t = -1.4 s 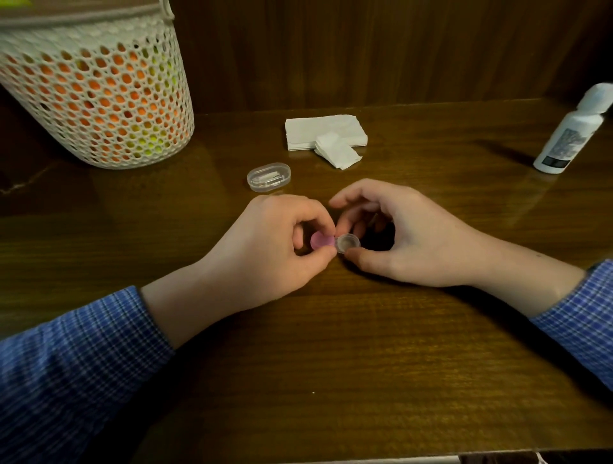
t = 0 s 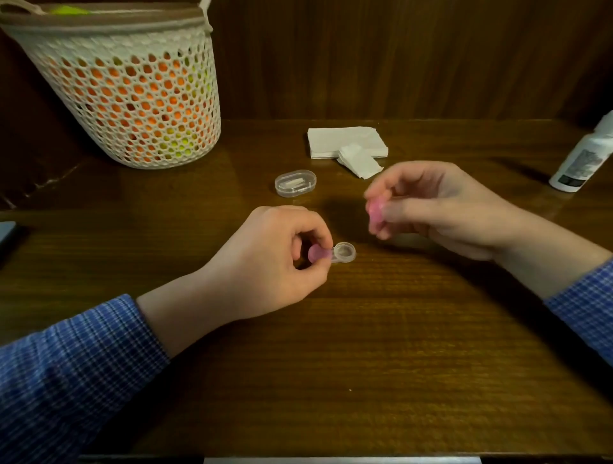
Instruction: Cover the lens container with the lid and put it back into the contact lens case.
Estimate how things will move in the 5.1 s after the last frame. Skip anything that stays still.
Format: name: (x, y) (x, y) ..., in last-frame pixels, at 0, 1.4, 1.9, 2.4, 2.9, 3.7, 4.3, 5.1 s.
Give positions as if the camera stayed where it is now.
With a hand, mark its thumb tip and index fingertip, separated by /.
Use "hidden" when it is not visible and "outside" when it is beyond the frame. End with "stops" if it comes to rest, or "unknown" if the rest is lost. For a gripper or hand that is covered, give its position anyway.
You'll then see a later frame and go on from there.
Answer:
round pink screw lid: (376, 211) (346, 248) (346, 249) stops
right hand: (382, 219)/(365, 204) (348, 260)/(341, 247) (344, 263)/(342, 252) (339, 265)/(344, 256) (343, 264)/(341, 257) (343, 264)/(335, 255) (339, 264)/(337, 256) (349, 266)/(339, 256)

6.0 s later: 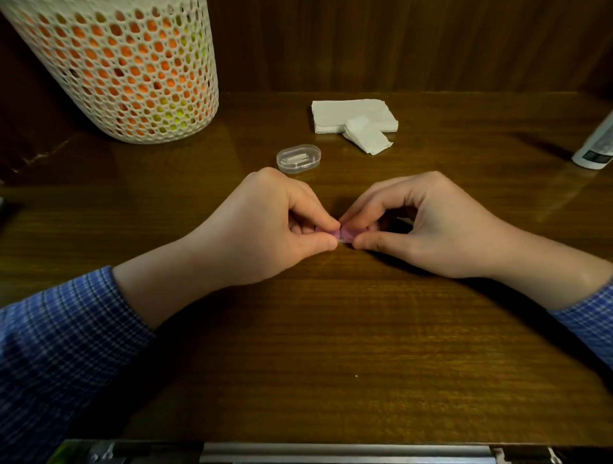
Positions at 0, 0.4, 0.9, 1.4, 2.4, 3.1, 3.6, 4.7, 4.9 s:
pink and clear two-well lens container: (340, 233) (338, 232) (337, 234) (339, 234) (339, 234) (339, 234) (339, 234) (328, 197) (325, 197)
round pink screw lid: (351, 232) (349, 229) (347, 231) (352, 234) (353, 234) (353, 234) (353, 234) (337, 195) (334, 196)
clear hinged contact lens case: (298, 158) (298, 158) (298, 158) (298, 158) (309, 174) (312, 172) (316, 182) (324, 190) (324, 190)
left hand: (333, 241)/(343, 230) (335, 243)/(344, 229) (335, 238)/(343, 228) (305, 176)/(310, 150) (311, 191)/(304, 135) (311, 181)/(301, 134) (305, 197)/(300, 132) (318, 213)/(319, 144) (318, 213)/(318, 146)
right hand: (355, 244)/(346, 235) (351, 239)/(345, 236) (343, 242)/(342, 240) (350, 219)/(353, 218) (317, 184)/(309, 168) (314, 175)/(304, 165) (342, 136)/(340, 137) (340, 195)/(326, 184) (335, 194)/(321, 186)

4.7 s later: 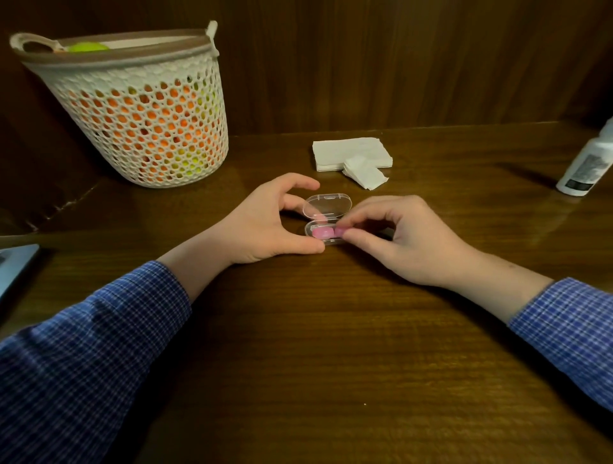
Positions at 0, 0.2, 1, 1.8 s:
left hand: (323, 248)/(321, 185) (323, 248)/(321, 186) (324, 236)/(333, 223) (319, 225)/(327, 217)
right hand: (342, 232)/(329, 223) (338, 231)/(325, 224) (343, 231)/(331, 226) (341, 225)/(332, 204)

